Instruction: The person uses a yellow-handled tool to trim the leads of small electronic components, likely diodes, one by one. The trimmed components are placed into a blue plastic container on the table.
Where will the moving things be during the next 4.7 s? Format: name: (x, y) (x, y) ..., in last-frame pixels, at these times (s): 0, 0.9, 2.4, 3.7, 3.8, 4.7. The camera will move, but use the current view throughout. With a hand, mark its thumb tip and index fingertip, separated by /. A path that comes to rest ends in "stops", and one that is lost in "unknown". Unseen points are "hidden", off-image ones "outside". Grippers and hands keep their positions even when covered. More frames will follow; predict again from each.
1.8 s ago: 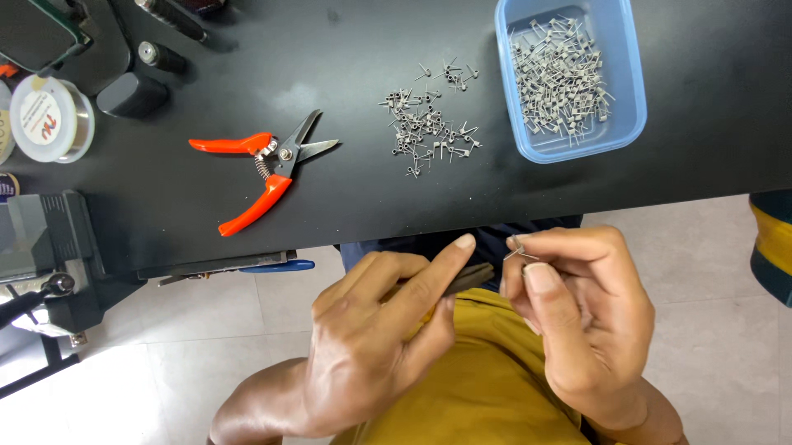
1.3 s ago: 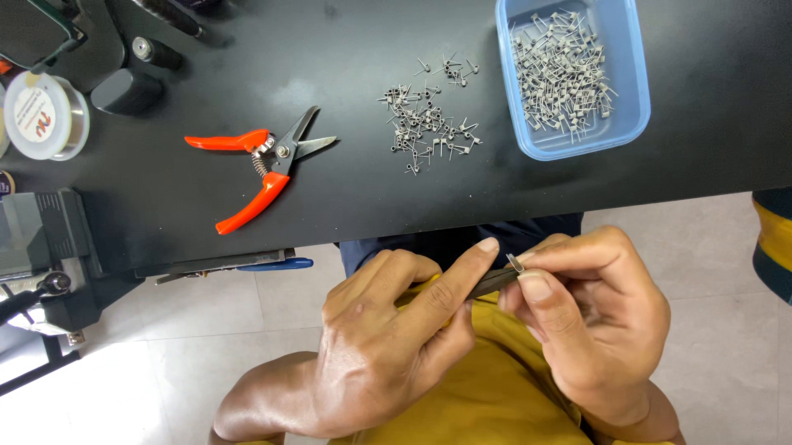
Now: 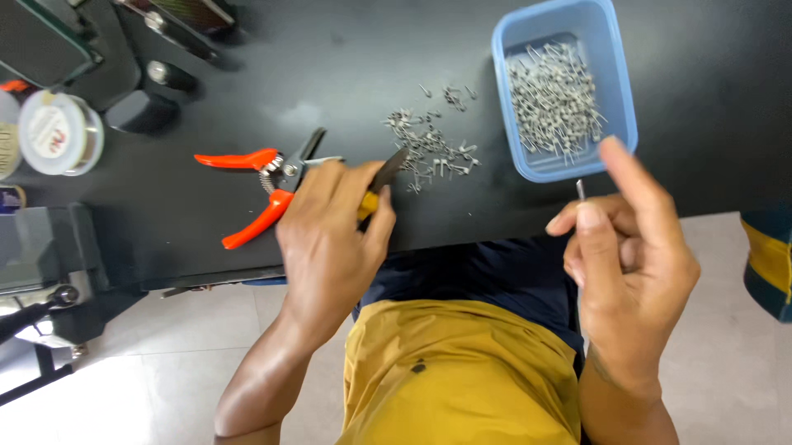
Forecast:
yellow-handled flat pliers: (376, 188) (406, 299) (450, 295) (461, 319) (456, 313) (387, 215)
black-handled thin metal rod: (582, 195) (479, 289) (521, 274) (540, 316) (538, 316) (572, 199)
small wire coil with leads: hidden (467, 283) (512, 261) (523, 289) (521, 289) hidden
left hand: (381, 186)/(382, 171) (459, 288)/(459, 288) (449, 297)/(462, 258) (445, 311)/(475, 281) (441, 304)/(470, 275) (394, 209)/(403, 196)
right hand: (589, 205)/(610, 145) (491, 293)/(460, 271) (530, 281)/(518, 262) (536, 279)/(525, 297) (535, 278)/(522, 295) (579, 208)/(582, 162)

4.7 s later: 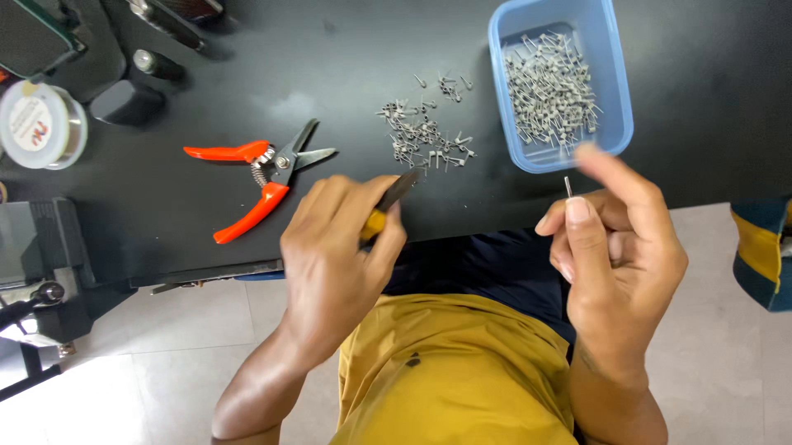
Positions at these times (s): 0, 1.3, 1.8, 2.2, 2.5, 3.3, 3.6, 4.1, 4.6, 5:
yellow-handled flat pliers: (382, 208) (435, 261) (447, 288) (442, 296) (445, 288) (454, 309) (455, 294) (437, 271) (408, 194) (410, 244)
black-handled thin metal rod: (569, 190) (540, 271) (541, 288) (536, 311) (513, 257) (537, 307) (515, 264) (548, 235) (498, 208) (468, 227)
small wire coil with leads: hidden (486, 236) (500, 253) (504, 275) (509, 251) (516, 276) (514, 265) (545, 237) hidden hidden
left hand: (390, 202)/(399, 188) (435, 265)/(451, 221) (443, 287)/(461, 245) (441, 288)/(466, 255) (442, 287)/(459, 248) (443, 301)/(473, 269) (434, 283)/(466, 252) (421, 270)/(445, 231) (398, 194)/(408, 178) (449, 219)/(444, 214)
right hand: (576, 199)/(579, 153) (491, 242)/(508, 232) (511, 264)/(525, 249) (524, 277)/(512, 277) (524, 271)/(517, 251) (531, 266)/(520, 285) (524, 268)/(528, 265) (560, 239)/(560, 248) (505, 220)/(489, 188) (482, 236)/(457, 205)

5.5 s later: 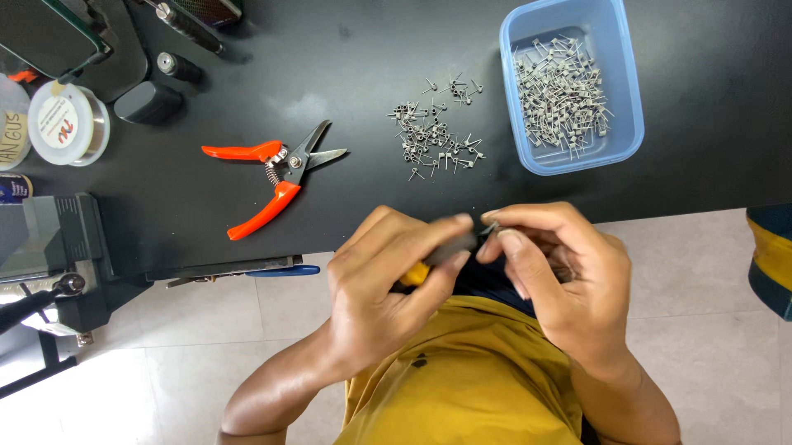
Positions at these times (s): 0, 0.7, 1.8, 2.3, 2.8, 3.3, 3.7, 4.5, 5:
yellow-handled flat pliers: (427, 263) (455, 284) (472, 287) (463, 293) (450, 296) (404, 181) (432, 255) (462, 272) (460, 296)
black-handled thin metal rod: (500, 231) (550, 285) (519, 273) (537, 303) (522, 269) (524, 206) (477, 227) (565, 280) (556, 315)
small wire coil with leads: (494, 227) (509, 250) (513, 264) (518, 270) (521, 270) hidden hidden hidden hidden
small wire coil with leads: hidden hidden hidden hidden hidden hidden hidden (515, 242) (524, 273)
left hand: (460, 249)/(462, 220) (457, 285)/(476, 242) (453, 281)/(483, 250) (438, 277)/(476, 255) (424, 281)/(464, 255) (420, 172)/(402, 173) (457, 227)/(457, 217) (461, 271)/(480, 228) (457, 284)/(488, 251)
right hand: (508, 234)/(492, 223) (521, 260)/(530, 244) (530, 274)/(524, 267) (532, 268)/(521, 273) (537, 276)/(534, 278) (530, 222)/(523, 178) (489, 237)/(466, 205) (529, 257)/(530, 234) (547, 279)/(532, 274)

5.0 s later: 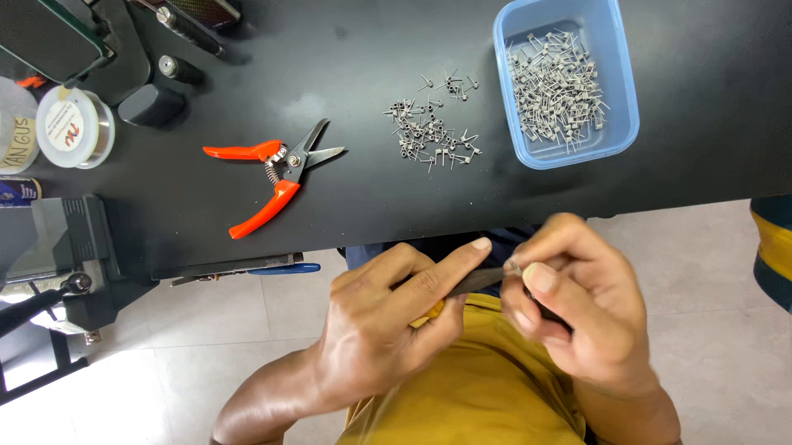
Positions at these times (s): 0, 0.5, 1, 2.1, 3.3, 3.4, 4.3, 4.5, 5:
yellow-handled flat pliers: (450, 292) (429, 299) (464, 295) (393, 238) (391, 278) (402, 290) (459, 289) (452, 292) (450, 292)
black-handled thin metal rod: (544, 309) (523, 267) (536, 306) (571, 208) (510, 300) (511, 304) (556, 289) (520, 265) (525, 269)
small wire coil with leads: (512, 268) (517, 250) (516, 270) (569, 203) hidden hidden hidden hidden hidden
small wire coil with leads: hidden hidden hidden hidden hidden (465, 268) (516, 251) (515, 262) (519, 249)
left hand: (449, 280)/(476, 247) (438, 280)/(464, 244) (457, 291)/(481, 254) (404, 226)/(417, 196) (456, 267)/(442, 257) (457, 276)/(454, 274) (459, 286)/(476, 244) (458, 289)/(473, 245) (443, 289)/(467, 254)
right hand: (535, 273)/(521, 269) (538, 269)/(528, 255) (531, 269)/(526, 272) (583, 212)/(577, 209) (488, 268)/(452, 248) (490, 271)/(459, 259) (524, 260)/(546, 252) (528, 270)/(526, 258) (541, 271)/(529, 253)

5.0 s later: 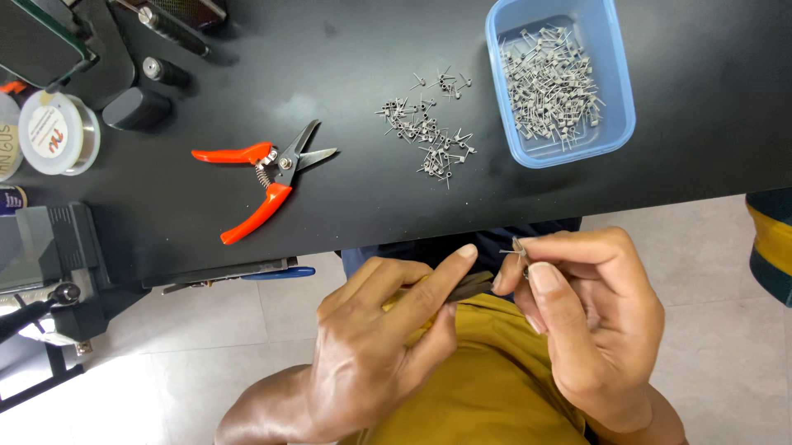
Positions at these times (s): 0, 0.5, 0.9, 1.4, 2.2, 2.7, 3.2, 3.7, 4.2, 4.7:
yellow-handled flat pliers: (448, 294) (466, 289) (459, 291) (439, 298) (371, 221) (379, 204) (391, 208) (379, 233) (417, 263) (449, 280)
black-handled thin metal rod: (525, 269) (526, 298) (532, 293) (535, 269) (488, 209) (449, 216) (452, 217) (450, 232) (538, 268) (543, 286)
small wire coil with leads: (519, 250) (508, 265) (521, 265) (533, 271) hidden hidden hidden hidden hidden hidden
small wire coil with leads: hidden hidden hidden hidden hidden hidden hidden hidden (484, 231) (497, 246)
left hand: (441, 291)/(465, 256) (456, 283)/(479, 249) (448, 283)/(474, 250) (430, 290)/(456, 253) (374, 220)/(378, 200) (392, 191)/(387, 180) (392, 205)/(393, 197) (414, 224)/(411, 214) (436, 266)/(440, 214) (448, 283)/(462, 234)
right hand: (541, 272)/(529, 253) (526, 274)/(528, 268) (533, 263)/(532, 263) (551, 276)/(545, 281) (496, 220)/(482, 197) (457, 228)/(445, 212) (458, 227)/(446, 212) (459, 236)/(438, 217) (490, 238)/(492, 223) (510, 257)/(524, 243)

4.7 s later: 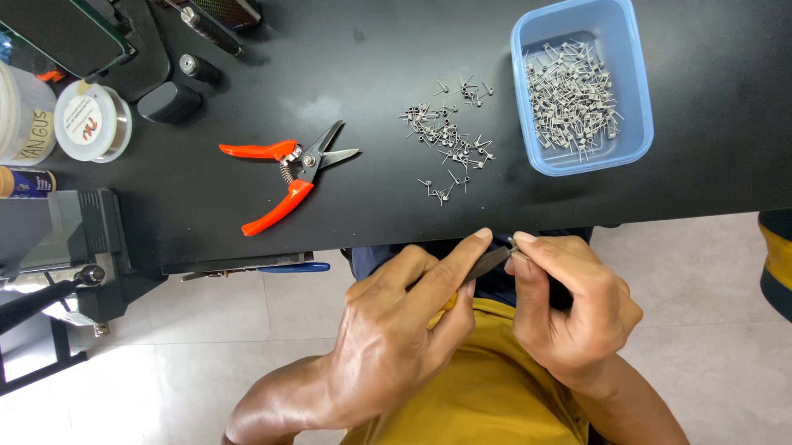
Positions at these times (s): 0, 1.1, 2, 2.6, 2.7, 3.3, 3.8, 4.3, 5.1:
yellow-handled flat pliers: (465, 279) (481, 291) (469, 299) (419, 197) (416, 197) (420, 254) (414, 255) (458, 265) (463, 290)
black-handled thin metal rod: (557, 289) (526, 273) (536, 274) (533, 210) (503, 217) (522, 278) (522, 278) (558, 277) (551, 308)
small wire coil with leads: (514, 248) (523, 268) (536, 276) hidden hidden hidden hidden hidden hidden
small wire coil with leads: hidden hidden hidden hidden hidden hidden (464, 259) (506, 242) (522, 273)
left hand: (464, 282)/(481, 235) (460, 282)/(493, 251) (448, 282)/(488, 259) (424, 194)/(429, 177) (417, 192)/(422, 189) (459, 247)/(462, 239) (459, 253)/(462, 253) (459, 268)/(480, 224) (465, 286)/(489, 250)
right hand: (525, 260)/(539, 247) (538, 282)/(533, 272) (548, 281)/(548, 282) (540, 224)/(534, 179) (510, 231)/(496, 194) (484, 267)/(495, 241) (481, 275)/(495, 239) (512, 246)/(521, 235) (542, 274)/(532, 276)

